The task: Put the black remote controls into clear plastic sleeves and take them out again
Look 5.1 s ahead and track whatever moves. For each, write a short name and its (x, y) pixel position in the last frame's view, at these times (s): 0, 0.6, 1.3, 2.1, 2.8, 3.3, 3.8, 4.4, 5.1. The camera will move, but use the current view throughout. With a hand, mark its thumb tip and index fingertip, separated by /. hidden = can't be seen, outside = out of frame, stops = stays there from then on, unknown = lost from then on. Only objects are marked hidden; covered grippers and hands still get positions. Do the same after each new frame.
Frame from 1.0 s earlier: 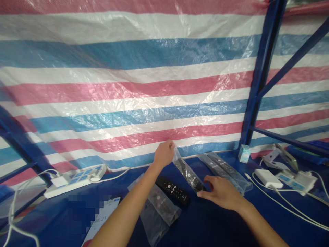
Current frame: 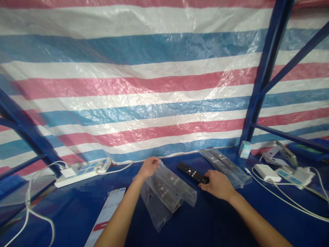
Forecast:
clear plastic sleeve: (176, 183) (177, 180) (187, 177) stops
black remote control: (218, 163) (218, 163) (204, 173) (201, 169) (209, 165) (208, 170) (198, 171) (203, 172) (203, 172)
clear plastic sleeve: (221, 167) (219, 164) (205, 174) (204, 170) (206, 154) (190, 151) (190, 172) (197, 175) (201, 174)
black remote control: (227, 163) (227, 163) (227, 163) (227, 163) (227, 163) (227, 163) (227, 163) (217, 162) (212, 162)
clear plastic sleeve: (230, 166) (230, 166) (230, 166) (230, 166) (230, 166) (230, 166) (230, 166) (218, 162) (213, 162)
left hand: (159, 160)/(160, 165) (158, 161)/(158, 161) (186, 157)/(187, 159) (182, 156)/(183, 158) (190, 129)/(190, 132) (160, 135)/(159, 140) (166, 159)/(168, 162) (182, 157)/(182, 157) (199, 154)/(199, 155)
right hand: (201, 182)/(206, 182) (219, 172)/(222, 170) (206, 174)/(214, 184) (212, 167)/(217, 175) (214, 179)/(217, 175) (214, 177)/(219, 175) (208, 169)/(213, 167) (222, 176)/(221, 180) (221, 174)/(225, 175)

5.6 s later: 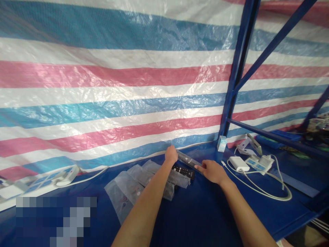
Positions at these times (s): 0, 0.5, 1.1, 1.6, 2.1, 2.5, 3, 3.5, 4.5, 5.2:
black remote control: (188, 161) (188, 162) (194, 157) (197, 155) (196, 156) (190, 161) (200, 163) (200, 165) (209, 157) (209, 157)
clear plastic sleeve: (188, 161) (189, 163) (195, 158) (193, 144) (167, 128) (174, 165) (169, 163) (171, 161) (189, 155) (168, 149)
left hand: (175, 153)/(175, 151) (176, 153)/(174, 153) (179, 141)/(181, 139) (182, 122)/(184, 122) (142, 117)/(145, 119) (153, 153)/(155, 154) (200, 160)/(192, 159) (191, 161)/(193, 162) (190, 163)/(192, 163) (184, 156)/(185, 155)
right hand: (196, 165)/(203, 171) (199, 161)/(204, 168) (201, 156)/(206, 160) (201, 170)/(203, 164) (203, 167)/(205, 166) (197, 167)/(198, 161) (198, 166)/(200, 164) (202, 170)/(204, 169) (212, 166)/(217, 169) (213, 167)/(217, 169)

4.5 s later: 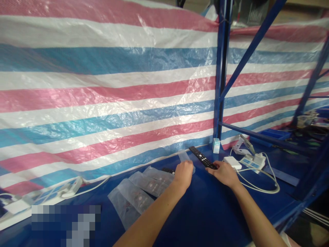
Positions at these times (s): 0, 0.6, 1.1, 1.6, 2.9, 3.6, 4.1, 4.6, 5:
black remote control: (203, 158) (203, 159) (202, 166) (200, 171) (197, 169) (201, 158) (201, 158) (199, 163) (198, 171)
clear plastic sleeve: (185, 158) (165, 154) (163, 156) (163, 157) (162, 159) (163, 152) (175, 157) stops
left hand: (186, 166)/(189, 166) (181, 159)/(181, 158) (179, 159)/(180, 158) (180, 163)/(181, 163) (178, 161)/(180, 162) (159, 144)/(159, 143) (181, 171)/(184, 170) (176, 156)/(176, 157) (176, 160)/(176, 164)
right hand: (207, 167)/(211, 169) (207, 167)/(212, 169) (210, 174)/(212, 174) (208, 178)/(208, 176) (202, 176)/(205, 177) (205, 167)/(208, 166) (205, 166)/(209, 166) (206, 171)/(209, 173) (207, 179)/(209, 181)

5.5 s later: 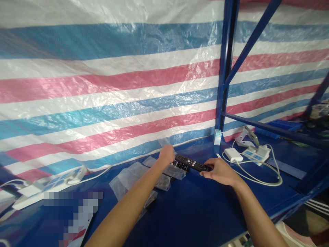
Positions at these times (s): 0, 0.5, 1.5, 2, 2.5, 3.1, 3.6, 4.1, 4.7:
black remote control: (193, 164) (191, 169) (190, 165) (189, 165) (188, 156) (184, 161) (188, 164) (184, 163) (197, 150)
clear plastic sleeve: (164, 143) (165, 144) (154, 153) (163, 148) (174, 148) (174, 157) (185, 162) (182, 161) (196, 149)
left hand: (171, 154)/(172, 154) (172, 155)/(172, 155) (170, 159)/(170, 159) (178, 160)/(180, 160) (191, 162)/(194, 163) (190, 164)/(193, 167) (200, 178)/(199, 177) (180, 191)/(183, 190) (178, 189)/(181, 187)
right hand: (202, 173)/(204, 173) (201, 176)/(203, 177) (199, 173)/(203, 173) (196, 172)/(200, 172) (196, 165)/(198, 165) (199, 171)/(197, 169) (208, 171)/(201, 164) (192, 170)/(196, 167) (201, 154)/(206, 155)

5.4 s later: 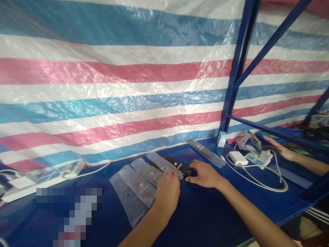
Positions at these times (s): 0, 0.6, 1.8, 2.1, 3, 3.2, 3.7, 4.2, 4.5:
black remote control: (161, 174) (161, 174) (161, 174) (161, 174) (161, 174) (161, 174) (163, 172) (183, 163) (187, 170)
clear plastic sleeve: (148, 172) (148, 172) (148, 172) (148, 172) (148, 172) (148, 172) (148, 170) (143, 166) (142, 166)
black remote control: (180, 167) (199, 157) (189, 166) (179, 166) (179, 163) (193, 154) stops
clear plastic sleeve: (163, 164) (158, 159) (171, 160) (172, 160) (176, 163) (191, 153) (194, 155) stops
left hand: (175, 177)/(177, 180) (173, 162)/(174, 167) (186, 166)/(189, 170) (186, 168)/(190, 173) (171, 183)/(170, 184) (170, 184)/(169, 185) (163, 184)/(167, 187) (164, 169)/(165, 174) (162, 166)/(164, 171)
right hand: (187, 178)/(190, 173) (206, 162)/(210, 166) (192, 174)/(195, 172) (195, 173)/(198, 172) (188, 169)/(192, 169) (197, 160)/(201, 161) (173, 183)/(177, 177) (194, 169)/(197, 169) (200, 173)/(202, 173)

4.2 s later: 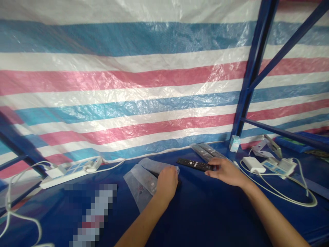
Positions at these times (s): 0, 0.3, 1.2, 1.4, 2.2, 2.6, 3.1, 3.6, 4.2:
black remote control: (195, 165) (199, 172) (195, 171) (194, 172) (195, 163) (188, 162) stops
clear plastic sleeve: (155, 166) (153, 165) (157, 162) (154, 164) (155, 163) (160, 165) (160, 167) (167, 165) (166, 166)
left hand: (174, 170)/(176, 175) (173, 167)/(174, 172) (172, 167)/(174, 172) (172, 167)/(174, 173) (166, 169)/(167, 172) (170, 176)/(172, 178) (171, 180)/(174, 182) (168, 179)/(169, 180) (169, 181)/(170, 181)
right hand: (205, 172)/(208, 172) (212, 177)/(214, 177) (207, 179)/(208, 178) (203, 179)/(205, 179) (201, 169)/(204, 166) (181, 175)/(184, 167) (176, 177)/(177, 176) (179, 175)/(178, 180) (177, 179)/(177, 180)

